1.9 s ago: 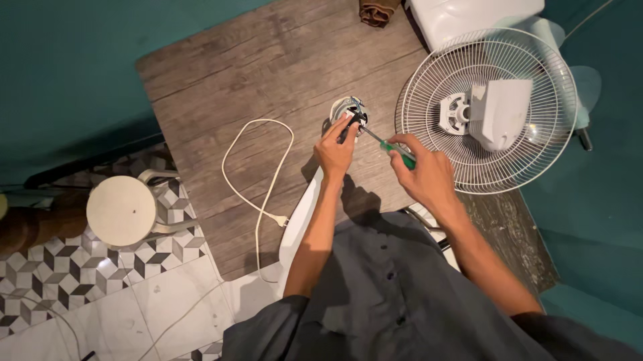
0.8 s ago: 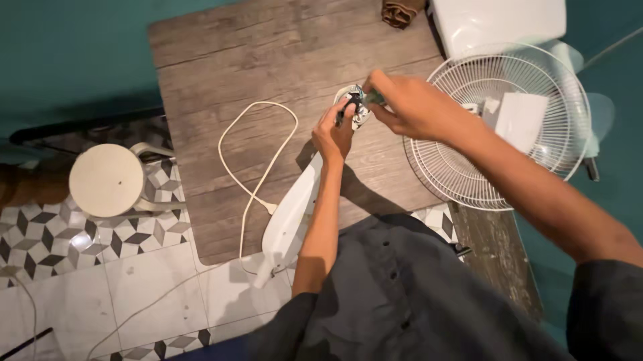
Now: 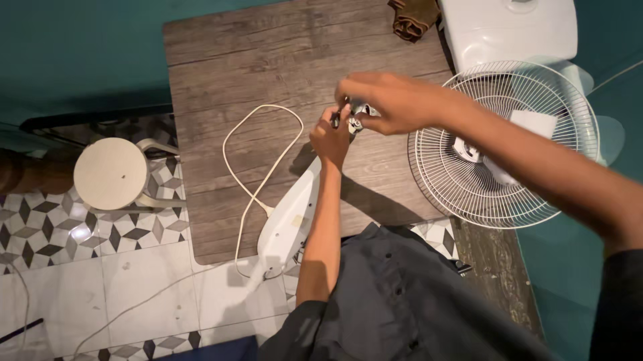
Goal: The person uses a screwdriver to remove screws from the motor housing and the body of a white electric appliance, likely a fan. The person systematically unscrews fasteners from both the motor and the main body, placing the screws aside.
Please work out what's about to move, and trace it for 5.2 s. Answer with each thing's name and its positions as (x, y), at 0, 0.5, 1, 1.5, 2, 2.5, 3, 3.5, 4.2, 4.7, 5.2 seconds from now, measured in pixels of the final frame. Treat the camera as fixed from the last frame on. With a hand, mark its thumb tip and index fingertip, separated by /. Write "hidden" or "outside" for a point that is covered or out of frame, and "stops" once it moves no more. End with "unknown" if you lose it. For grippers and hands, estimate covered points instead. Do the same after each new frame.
green-handled screwdriver: (354, 100) (343, 91) (341, 102) (358, 97) (376, 92) (403, 82) (382, 121) (383, 120) (391, 114) (381, 101) (390, 113)
white fan body with motor and cord: (303, 188) (303, 188) (304, 189) (302, 188) (303, 188) (310, 186) (315, 185) (315, 185) (318, 184) stops
left hand: (348, 106)/(341, 108) (347, 108)/(340, 108) (345, 110)/(339, 108) (345, 111)/(338, 106) (352, 110)/(343, 107) (361, 113)/(350, 111) (353, 111)/(347, 119) (361, 122)/(347, 100) (371, 118)/(351, 105) (374, 119)/(356, 104) (377, 119)/(358, 106)
right hand: (358, 122)/(344, 101) (346, 104)/(350, 82) (352, 114)/(336, 94) (347, 108)/(338, 83) (370, 105)/(377, 85) (408, 93)/(411, 76) (365, 124)/(366, 96) (368, 119)/(366, 94) (377, 114)/(372, 103) (370, 109)/(373, 113) (375, 103)/(377, 111)

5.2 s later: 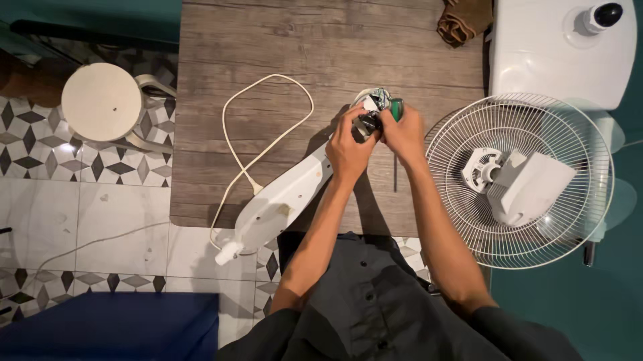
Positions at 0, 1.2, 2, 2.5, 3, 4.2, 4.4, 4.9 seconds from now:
green-handled screwdriver: (396, 125) (418, 127) (419, 110) (408, 108) (403, 108) (392, 105) (378, 98) (365, 87)
left hand: (379, 129)/(363, 111) (383, 137)/(379, 119) (376, 120)/(365, 105) (374, 121)/(367, 105) (376, 120)/(368, 105) (377, 117)/(367, 103) (379, 118)/(365, 98) (377, 112)/(361, 97)
right hand: (383, 111)/(383, 119) (420, 96)/(422, 107) (439, 86)/(438, 102) (425, 84)/(424, 102) (412, 86)/(414, 102) (377, 88)/(384, 103) (357, 90)/(368, 102) (343, 79)/(359, 89)

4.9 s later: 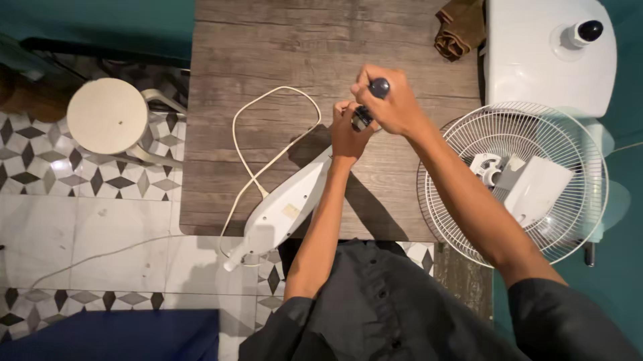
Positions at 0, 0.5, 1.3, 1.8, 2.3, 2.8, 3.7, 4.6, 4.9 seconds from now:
green-handled screwdriver: (374, 94) (359, 95) (361, 106) hidden hidden hidden hidden hidden hidden
left hand: (380, 122)/(365, 108) (371, 123)/(354, 112) (372, 123)/(354, 109) (371, 126)/(355, 114) (378, 127)/(358, 114) (368, 120)/(350, 110) (374, 120)/(355, 110) stops
right hand: (354, 87)/(368, 96) (340, 105)/(351, 96) (363, 121)/(361, 98) (358, 123)/(341, 91) (351, 104)/(350, 86) (365, 110)/(350, 89) (344, 98)/(362, 73) (354, 92)/(363, 69) (356, 98)/(353, 69)

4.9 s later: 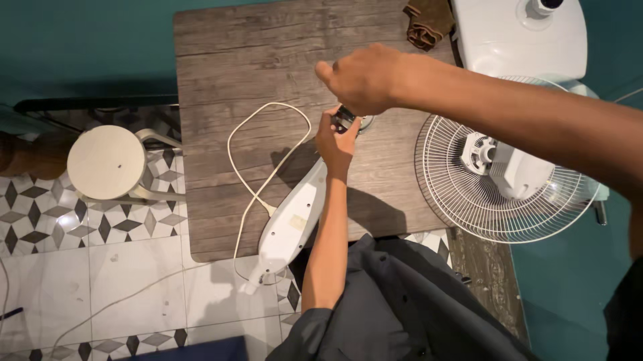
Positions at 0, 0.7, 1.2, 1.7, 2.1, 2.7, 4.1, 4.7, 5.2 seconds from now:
green-handled screwdriver: hidden hidden hidden hidden hidden (355, 96) (378, 111) (393, 110) (419, 143)
white fan body with motor and cord: (306, 194) (304, 192) (307, 193) (310, 191) (312, 190) (312, 191) (315, 195) (318, 197) (330, 193)
left hand: (360, 116)/(342, 108) (359, 116)/(342, 106) (356, 114)/(339, 111) (364, 117)/(347, 113) (364, 117)/(347, 108) (363, 116)/(344, 106) (365, 125)/(350, 110) (376, 128)/(358, 113) (392, 136)/(377, 119)
right hand: (344, 99)/(336, 72) (352, 92)/(343, 66) (338, 99)/(317, 72) (341, 89)/(328, 65) (351, 91)/(343, 62) (355, 108)/(340, 90) (371, 128)/(358, 100) (386, 115)/(405, 97) (427, 161)/(441, 145)

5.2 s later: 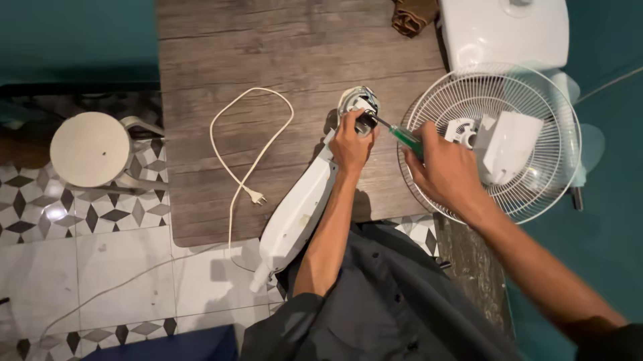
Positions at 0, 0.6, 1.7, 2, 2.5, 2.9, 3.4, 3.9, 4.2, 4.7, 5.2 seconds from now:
green-handled screwdriver: (400, 134) (410, 137) (417, 154) (416, 154) (414, 153) (412, 151) (419, 150) stops
left hand: (377, 127)/(361, 110) (384, 134)/(371, 118) (381, 136)/(372, 121) (380, 137)/(370, 122) (380, 137)/(369, 123) (378, 137)/(369, 121) (384, 140)/(377, 125) stops
right hand: (407, 153)/(422, 136) (424, 145)/(429, 141) (423, 170)/(429, 150) (422, 169)/(427, 150) (421, 170)/(426, 150) (429, 156)/(423, 163) (437, 154)/(435, 160) (437, 161)/(432, 162) stops

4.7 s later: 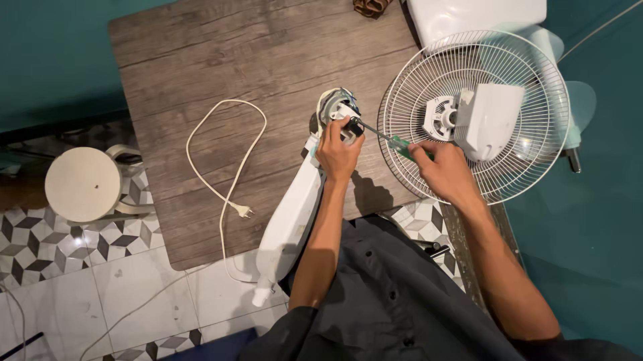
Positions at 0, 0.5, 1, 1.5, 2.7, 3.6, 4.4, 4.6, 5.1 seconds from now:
green-handled screwdriver: (396, 142) (396, 142) (392, 141) (392, 145) (402, 142) (407, 141) (395, 116) (398, 109) (405, 104)
white fan body with motor and cord: (305, 194) (305, 194) (305, 193) (305, 193) (306, 194) (310, 194) (306, 190) (302, 192) (285, 177)
left hand: (359, 132)/(347, 119) (359, 133)/(347, 120) (359, 134)/(345, 119) (361, 133)/(347, 119) (366, 137)/(356, 123) (367, 138)/(357, 123) (360, 133)/(341, 119) (354, 129)/(334, 119) (292, 101)/(276, 92)
right hand: (415, 148)/(413, 149) (414, 148)/(413, 150) (404, 154)/(407, 146) (404, 170)/(402, 144) (415, 156)/(425, 142) (416, 149)/(430, 141) (399, 105)/(423, 115) (396, 108)/(424, 110) (407, 97)/(418, 102)

